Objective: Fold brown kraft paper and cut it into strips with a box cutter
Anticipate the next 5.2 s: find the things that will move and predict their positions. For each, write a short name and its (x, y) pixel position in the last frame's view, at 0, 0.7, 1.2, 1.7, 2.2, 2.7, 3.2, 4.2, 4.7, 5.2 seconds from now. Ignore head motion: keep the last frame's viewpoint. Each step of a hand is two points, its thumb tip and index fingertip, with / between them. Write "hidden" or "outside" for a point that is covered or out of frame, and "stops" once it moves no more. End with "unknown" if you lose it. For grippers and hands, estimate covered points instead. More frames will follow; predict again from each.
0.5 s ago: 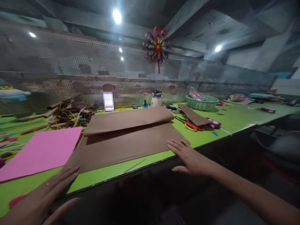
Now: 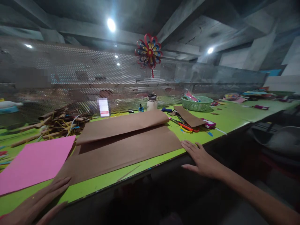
red and black box cutter: (185, 126) (179, 124) (181, 126) (188, 138) (195, 145) (198, 146) (201, 146) (192, 147) (192, 149) (193, 151)
right hand: (183, 165)/(180, 145) (179, 127)/(180, 126) (182, 127)/(182, 126) (190, 139)/(187, 137) (200, 147)/(193, 144) (201, 149)/(193, 145) (203, 149)/(195, 145) (194, 150)/(186, 147) (194, 151)/(187, 147) (196, 153)/(189, 150)

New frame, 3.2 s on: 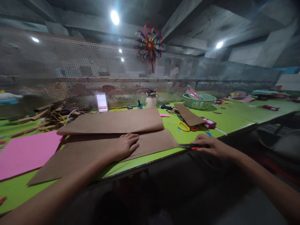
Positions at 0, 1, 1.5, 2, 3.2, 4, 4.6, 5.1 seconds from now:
red and black box cutter: (193, 147) (184, 148) (184, 149) (184, 151) (169, 154) (158, 157) (148, 160) (144, 162)
right hand: (198, 150)/(189, 145) (187, 151)/(180, 147) (187, 152)/(180, 147) (189, 154)/(182, 150) (172, 156)/(166, 151) (161, 161)/(156, 155) (151, 164)/(146, 157) (148, 165)/(144, 159)

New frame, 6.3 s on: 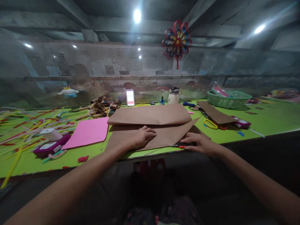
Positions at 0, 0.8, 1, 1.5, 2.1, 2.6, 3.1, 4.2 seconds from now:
large brown kraft paper sheet: (152, 128) (153, 128) (153, 128) (155, 129) (155, 130) (155, 130) (156, 130) (158, 130)
red and black box cutter: (182, 146) (173, 148) (171, 148) (162, 151) (159, 152) (155, 153) (142, 158) (117, 166)
left hand: (155, 137)/(158, 137) (155, 137)/(158, 137) (155, 137)/(158, 137) (154, 138)/(158, 139) (143, 138)/(145, 139) (134, 141)/(138, 139) (134, 142)/(138, 140) (133, 146)/(138, 140)
right hand: (184, 149)/(178, 144) (174, 151)/(169, 147) (172, 151)/(167, 147) (163, 153)/(158, 150) (160, 155)/(155, 150) (156, 156)/(152, 151) (143, 160)/(140, 156) (120, 168)/(115, 163)

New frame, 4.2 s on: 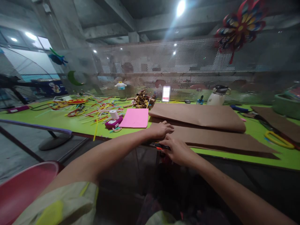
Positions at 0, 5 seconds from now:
large brown kraft paper sheet: (199, 127) (193, 129)
red and black box cutter: (159, 147) (232, 118)
brown kraft paper strip: (211, 139) (188, 111)
left hand: (170, 135)/(175, 132) (175, 119)/(176, 115)
right hand: (162, 150)/(158, 145) (236, 124)/(229, 118)

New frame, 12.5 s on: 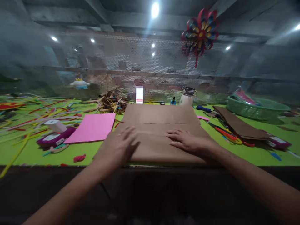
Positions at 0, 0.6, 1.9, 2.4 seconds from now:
large brown kraft paper sheet: (158, 139) (157, 139) (162, 132) (164, 136)
left hand: (138, 144)/(140, 137) (171, 165)/(168, 145) (170, 154)/(170, 141) (177, 147)/(169, 139)
right hand: (171, 144)/(166, 137) (164, 132)/(162, 128) (193, 133)/(195, 135) (195, 133)/(197, 138)

